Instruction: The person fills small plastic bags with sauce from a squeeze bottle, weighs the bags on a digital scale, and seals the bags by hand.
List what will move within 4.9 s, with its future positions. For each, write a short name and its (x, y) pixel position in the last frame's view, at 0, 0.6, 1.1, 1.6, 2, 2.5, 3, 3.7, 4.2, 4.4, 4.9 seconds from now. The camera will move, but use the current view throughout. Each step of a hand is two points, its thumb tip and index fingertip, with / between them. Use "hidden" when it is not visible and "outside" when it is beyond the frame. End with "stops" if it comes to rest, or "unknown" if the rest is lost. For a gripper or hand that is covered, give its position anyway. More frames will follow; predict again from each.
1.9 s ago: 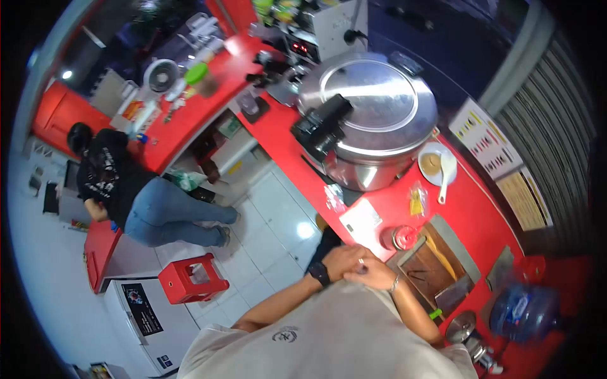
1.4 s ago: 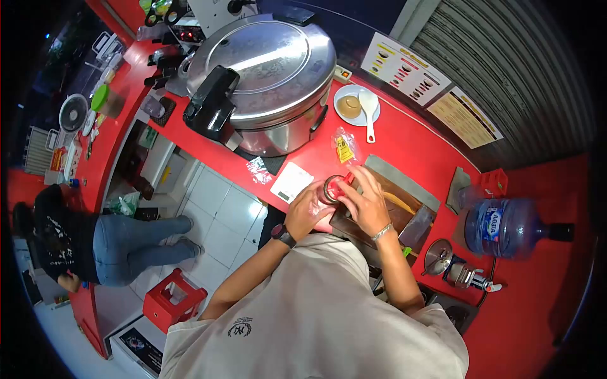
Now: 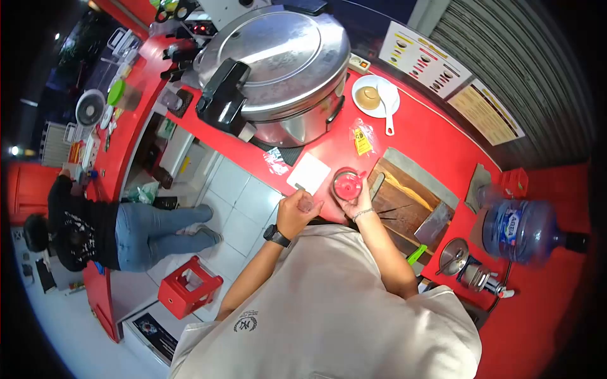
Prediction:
sauce squeeze bottle with red cap: (347, 185) (360, 190) (366, 193) (381, 177) (411, 166) (417, 159) (419, 154) (441, 90) (440, 85) (437, 83) (435, 78)
small clear plastic bag: (305, 204) hidden hidden (321, 207) (350, 208) (348, 218) (353, 217) (374, 177) (372, 172) (371, 172) (370, 167)
left hand: (320, 204)/(309, 203) (288, 197)/(286, 181) (287, 196)/(288, 181) (336, 212)/(324, 209) (365, 220)/(353, 201) (344, 236)/(364, 187) (363, 203)/(363, 179) (368, 166)/(375, 131) (366, 163)/(372, 126) (368, 159)/(374, 126) (375, 157)/(377, 120)
right hand: (364, 171)/(347, 173) (375, 179)/(360, 177) (382, 181)/(366, 180) (400, 169)/(381, 163) (419, 172)/(424, 150) (428, 167)/(433, 144) (428, 164)/(437, 133) (452, 107)/(447, 50) (456, 96)/(446, 46) (451, 94)/(439, 44) (450, 87)/(440, 39)

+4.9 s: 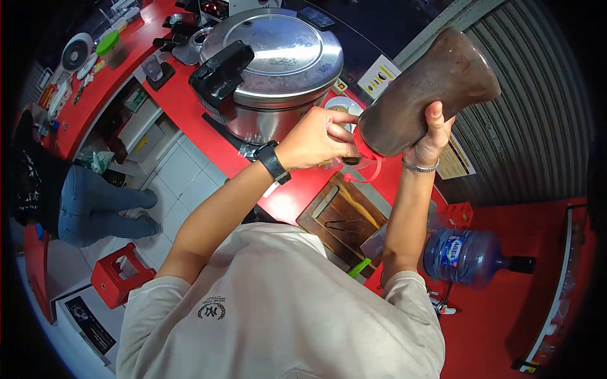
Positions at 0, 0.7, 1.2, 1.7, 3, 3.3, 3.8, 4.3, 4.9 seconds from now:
sauce squeeze bottle with red cap: (425, 97) (405, 112) (334, 175) (317, 185) (317, 179) stops
small clear plastic bag: (349, 162) (334, 165) (250, 183) (230, 175) (266, 184) (266, 173) stops
left hand: (357, 153)/(362, 125) (344, 162)/(342, 135) (251, 183)/(250, 183) (230, 173)/(229, 168) (239, 198)/(235, 194) (219, 238)/(217, 240) (223, 252)/(220, 250) (219, 245)/(218, 245) (219, 244)/(217, 244)
right hand: (434, 104)/(431, 75) (424, 111)/(404, 93) (353, 165)/(338, 163) (330, 181)/(315, 176) (261, 185)/(267, 186) (268, 168)/(273, 168) (279, 166)/(290, 153) (279, 164)/(287, 158) (280, 161)/(284, 161)

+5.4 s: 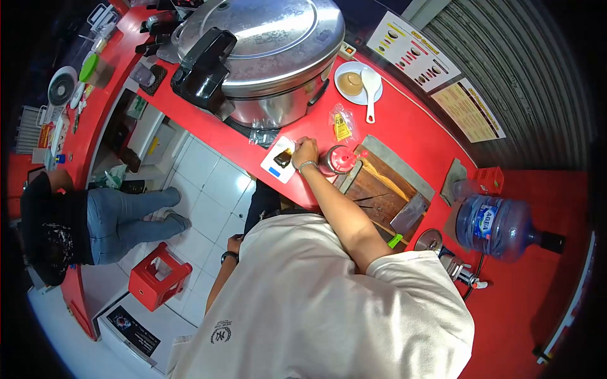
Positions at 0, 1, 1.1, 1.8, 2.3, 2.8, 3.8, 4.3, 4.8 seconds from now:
small clear plastic bag: (285, 157) (257, 211) (260, 212) (267, 208) (268, 209) (272, 211) (244, 171) (231, 136) (231, 136)
small clear plastic bag: (263, 136) (263, 136) (263, 136) (263, 136) (263, 136) (263, 136) (263, 136) (263, 138) (271, 198)
left hand: (244, 235)/(243, 234) (253, 211)/(252, 210) (254, 211)/(252, 209) (260, 211)/(259, 208) (262, 212)/(265, 210) (267, 208)/(266, 207) (243, 162)/(244, 162) (224, 158)/(216, 155) (263, 193)/(267, 194)
right hand: (297, 145)/(299, 143) (267, 210)/(263, 206) (268, 208)/(266, 203) (276, 208)/(279, 204) (275, 209)/(274, 207) (275, 203)/(275, 204) (263, 165)/(263, 155) (262, 157)/(261, 148) (281, 203)/(274, 195)

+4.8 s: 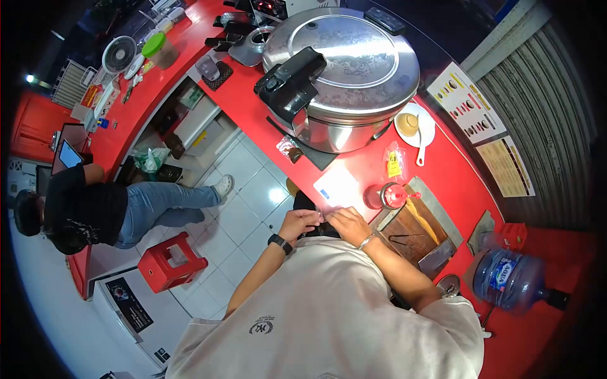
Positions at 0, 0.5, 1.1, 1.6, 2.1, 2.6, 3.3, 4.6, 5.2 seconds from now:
sauce squeeze bottle with red cap: (386, 196) (386, 196) (386, 196) (386, 196) (386, 196) (386, 196) (390, 196) (473, 165) (503, 142)
small clear plastic bag: (322, 218) (325, 217) (330, 219) (339, 213) (343, 222) (343, 225) (350, 214) (405, 214) (410, 191)
left hand: (316, 212)/(319, 214) (328, 222)/(325, 220) (328, 215)/(323, 217) (342, 231)/(342, 199) (347, 233)/(351, 210) (344, 234)/(349, 213) (356, 221)/(354, 202) (406, 202)/(409, 173) (421, 176)/(421, 145)
right hand: (332, 226)/(327, 216) (328, 217)/(326, 217) (334, 215)/(339, 216) (341, 219)/(343, 215) (346, 227)/(344, 222) (344, 224)/(346, 223) (409, 195)/(382, 189) (469, 190)/(467, 140) (490, 147)/(484, 108)

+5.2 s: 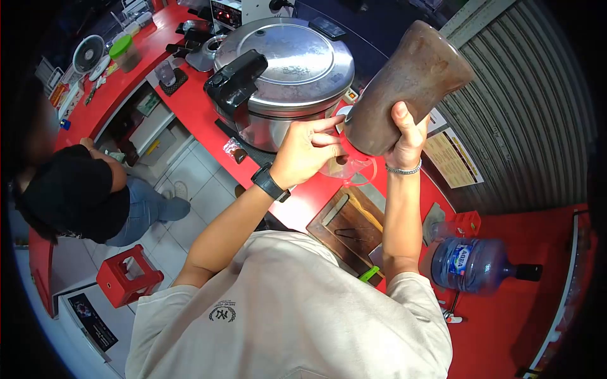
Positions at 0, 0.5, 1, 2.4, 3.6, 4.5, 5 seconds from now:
sauce squeeze bottle with red cap: (406, 93) (408, 93) (407, 91) (327, 183) stops
small clear plastic bag: (340, 167) (340, 165) (338, 163) (268, 188) (279, 184) stops
left hand: (345, 147)/(345, 123) (344, 148)/(345, 119) (342, 145)/(343, 120) (267, 186)/(268, 180) (250, 206)/(251, 207) (228, 245)/(229, 248) (228, 244)/(228, 247)
right hand: (398, 104)/(396, 80) (401, 102)/(398, 77) (404, 103)/(396, 77) (297, 206)/(298, 207) (276, 183)/(280, 184) (287, 173)/(293, 164) (289, 172)/(293, 166)

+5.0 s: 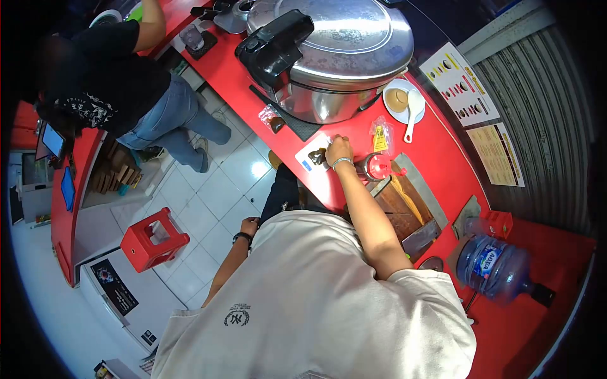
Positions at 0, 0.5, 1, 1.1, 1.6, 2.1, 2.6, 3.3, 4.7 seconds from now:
sauce squeeze bottle with red cap: (375, 167) (375, 167) (375, 167) (375, 167) (375, 167) (375, 167) (370, 161) (467, 154) (478, 156)
small clear plastic bag: (319, 155) (320, 156) (312, 167) (310, 171) (335, 176) (343, 178) (348, 185) (360, 190) (367, 182)
left hand: (259, 217)/(259, 219) (259, 216)/(259, 218) (304, 179)/(295, 158) (311, 178)/(308, 160) (335, 182)/(327, 177) (343, 187)/(332, 176) (348, 191)/(338, 183) (371, 198)/(362, 182) (372, 187)/(360, 172)
right hand: (331, 147)/(336, 140) (334, 145)/(334, 143) (316, 167)/(315, 164) (319, 176)/(318, 173) (350, 186)/(349, 173) (369, 200)/(370, 191) (389, 158)/(373, 150) (438, 183)/(463, 142) (443, 190)/(466, 140)

